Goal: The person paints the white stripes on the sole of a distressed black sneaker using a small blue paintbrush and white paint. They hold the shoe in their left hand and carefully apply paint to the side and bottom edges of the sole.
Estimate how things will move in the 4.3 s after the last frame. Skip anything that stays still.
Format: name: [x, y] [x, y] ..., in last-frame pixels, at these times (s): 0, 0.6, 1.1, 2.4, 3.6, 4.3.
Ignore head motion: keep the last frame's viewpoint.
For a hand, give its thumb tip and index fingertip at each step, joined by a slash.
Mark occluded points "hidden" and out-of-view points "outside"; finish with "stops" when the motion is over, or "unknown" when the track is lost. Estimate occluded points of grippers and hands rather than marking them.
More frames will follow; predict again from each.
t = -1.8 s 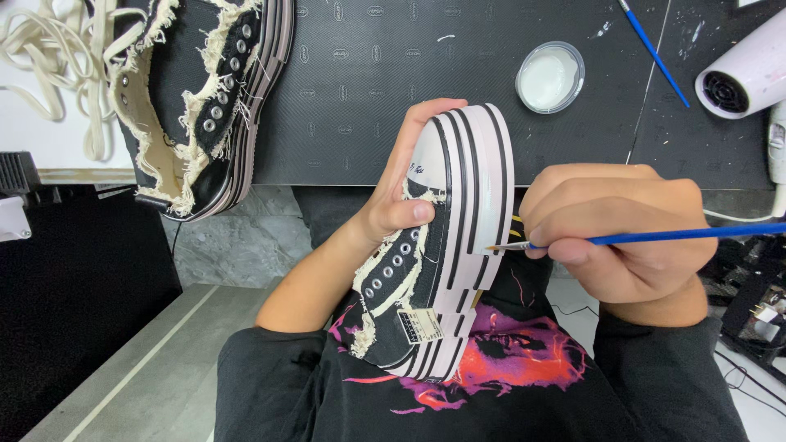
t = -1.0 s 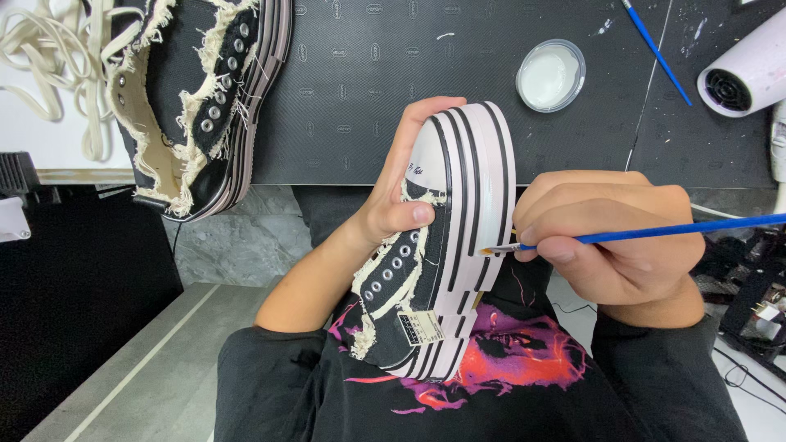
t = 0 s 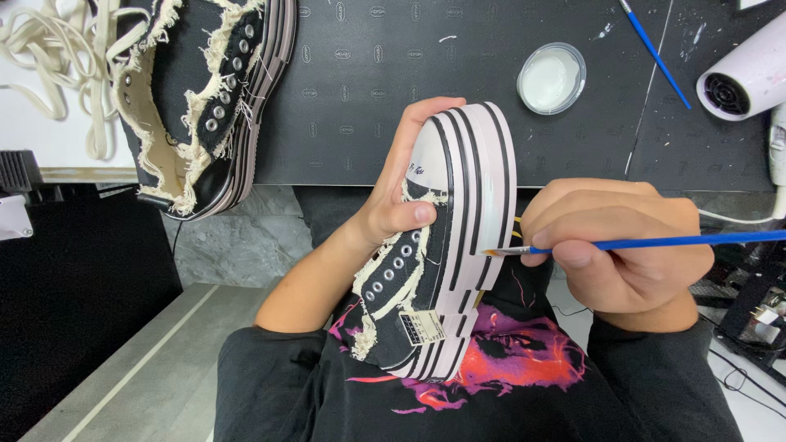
blue flat-tipped paintbrush: [651, 243] [665, 241] [642, 265] [646, 270] [655, 248] [649, 262]
right hand: [550, 240]/[545, 235] [603, 246]/[561, 233] [590, 271]/[552, 246] [595, 260]/[555, 247] [596, 236]/[558, 223] [588, 258]/[556, 241]

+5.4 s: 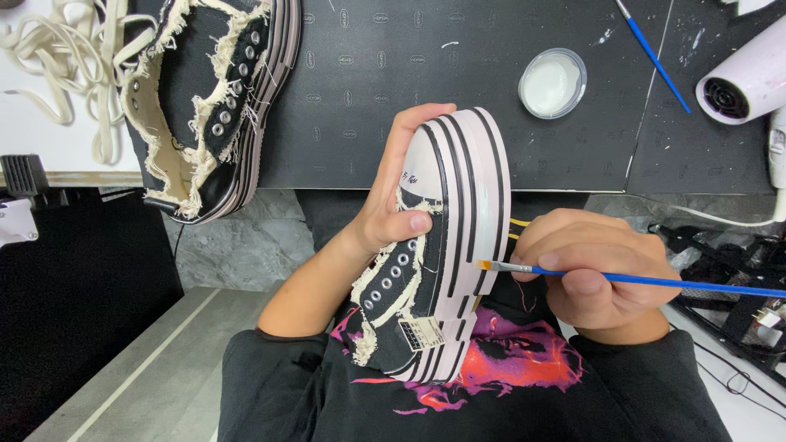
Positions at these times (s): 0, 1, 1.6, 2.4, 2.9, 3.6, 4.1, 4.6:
blue flat-tipped paintbrush: [636, 280] [659, 249] [649, 242] [656, 203] [654, 189] [656, 157] [656, 174] [655, 185]
right hand: [578, 277]/[545, 256] [603, 237]/[563, 222] [593, 232]/[558, 222] [596, 197]/[556, 186] [597, 182]/[558, 170] [596, 158]/[563, 167] [572, 160]/[557, 164] [548, 153]/[555, 159]

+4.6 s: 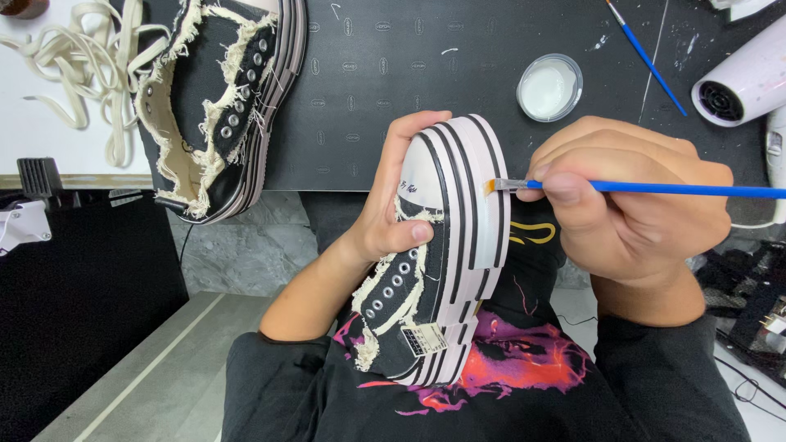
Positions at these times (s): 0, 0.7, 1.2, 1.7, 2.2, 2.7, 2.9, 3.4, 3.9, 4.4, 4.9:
blue flat-tipped paintbrush: [645, 188] [640, 148] [646, 129] [646, 136] [647, 137] [654, 175] [660, 201] [667, 193] [664, 166] [664, 159] [655, 148]
right hand: [542, 158]/[549, 164] [564, 152]/[545, 165] [581, 135]/[554, 154] [584, 145]/[553, 164] [587, 136]/[551, 160] [599, 167]/[565, 185] [601, 190]/[568, 187] [609, 180]/[572, 179] [602, 151]/[566, 162] [605, 153]/[566, 164] [588, 143]/[559, 157]

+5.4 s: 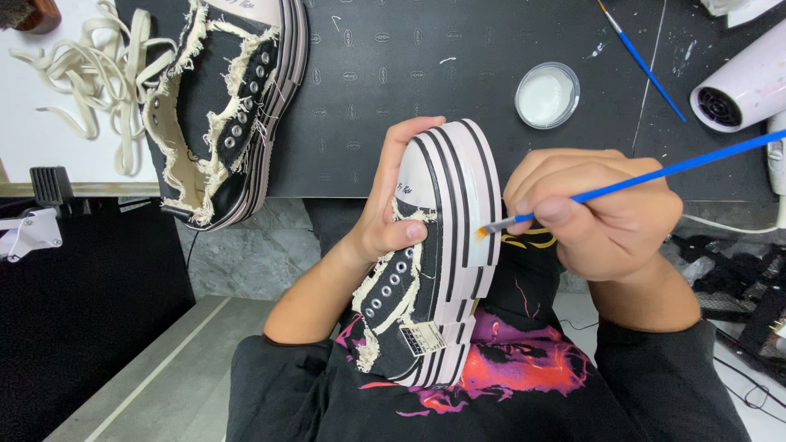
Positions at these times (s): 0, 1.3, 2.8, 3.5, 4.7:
blue flat-tipped paintbrush: [626, 184] [645, 207] [627, 232] [621, 242] [614, 303]
left hand: [418, 226]/[432, 121] [421, 226]/[432, 119] [408, 236]/[391, 123] [404, 236]/[388, 129] [413, 233]/[393, 129]
right hand: [544, 195]/[532, 203] [571, 207]/[542, 209] [537, 228]/[525, 218] [532, 228]/[530, 218] [528, 278]/[527, 258]

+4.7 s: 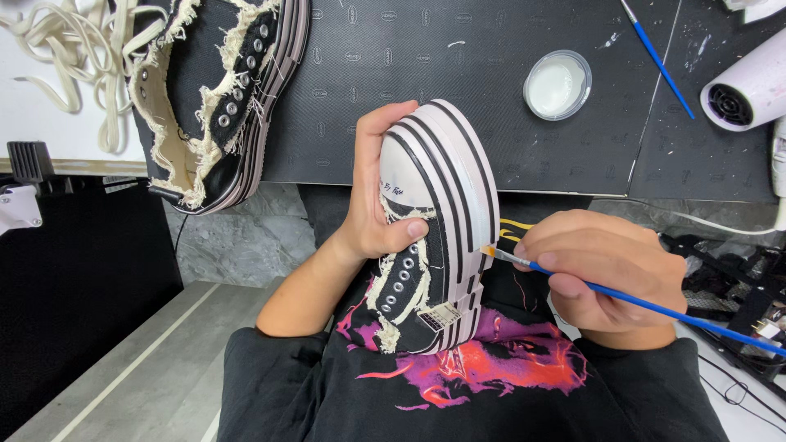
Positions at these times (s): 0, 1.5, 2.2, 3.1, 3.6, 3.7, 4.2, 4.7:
distressed black sneaker with striped sole: [434, 233] [438, 236] [438, 252] [436, 250] [434, 242] stops
blue flat-tipped paintbrush: [632, 301] [650, 222] [656, 169] [658, 250] [666, 303] [658, 313] [669, 261] [671, 257]
left hand: [420, 222]/[402, 113] [425, 236]/[407, 121] [426, 220]/[422, 109] [418, 232]/[412, 110] stops
right hand: [544, 272]/[541, 252] [532, 171]/[540, 162] [559, 158]/[546, 151] [568, 229]/[560, 195] [553, 259]/[557, 228] [542, 264]/[544, 237] [560, 240]/[551, 225] [574, 249]/[556, 223]

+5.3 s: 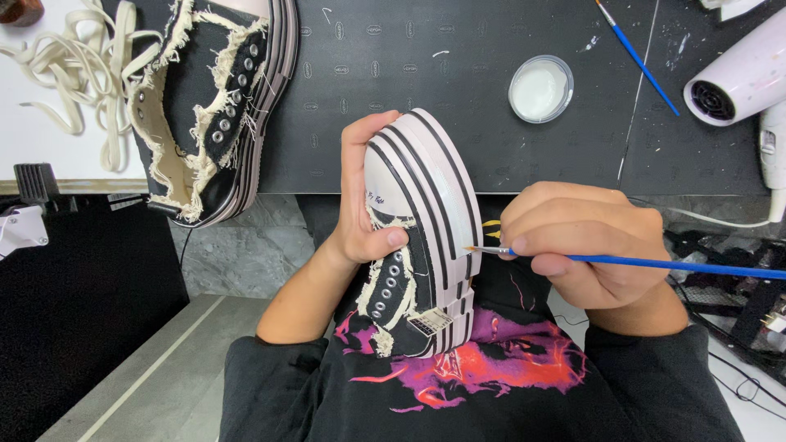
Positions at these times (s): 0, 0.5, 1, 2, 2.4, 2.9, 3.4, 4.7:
blue flat-tipped paintbrush: [626, 260] [628, 269] [626, 282] [624, 264] [623, 216] [628, 197] [655, 73] [641, 69]
left hand: [402, 231]/[386, 117] [400, 232]/[385, 121] [399, 231]/[386, 121] [405, 238]/[389, 124] [404, 246]/[393, 128] [404, 237]/[388, 119] [400, 206]/[388, 107] [398, 203]/[388, 107]
right hand: [527, 262]/[523, 234] [532, 271]/[522, 240] [541, 289]/[521, 252] [531, 269]/[525, 239] [531, 225]/[524, 195] [545, 201]/[535, 185] [583, 52]/[578, 64] [572, 46]/[573, 62]

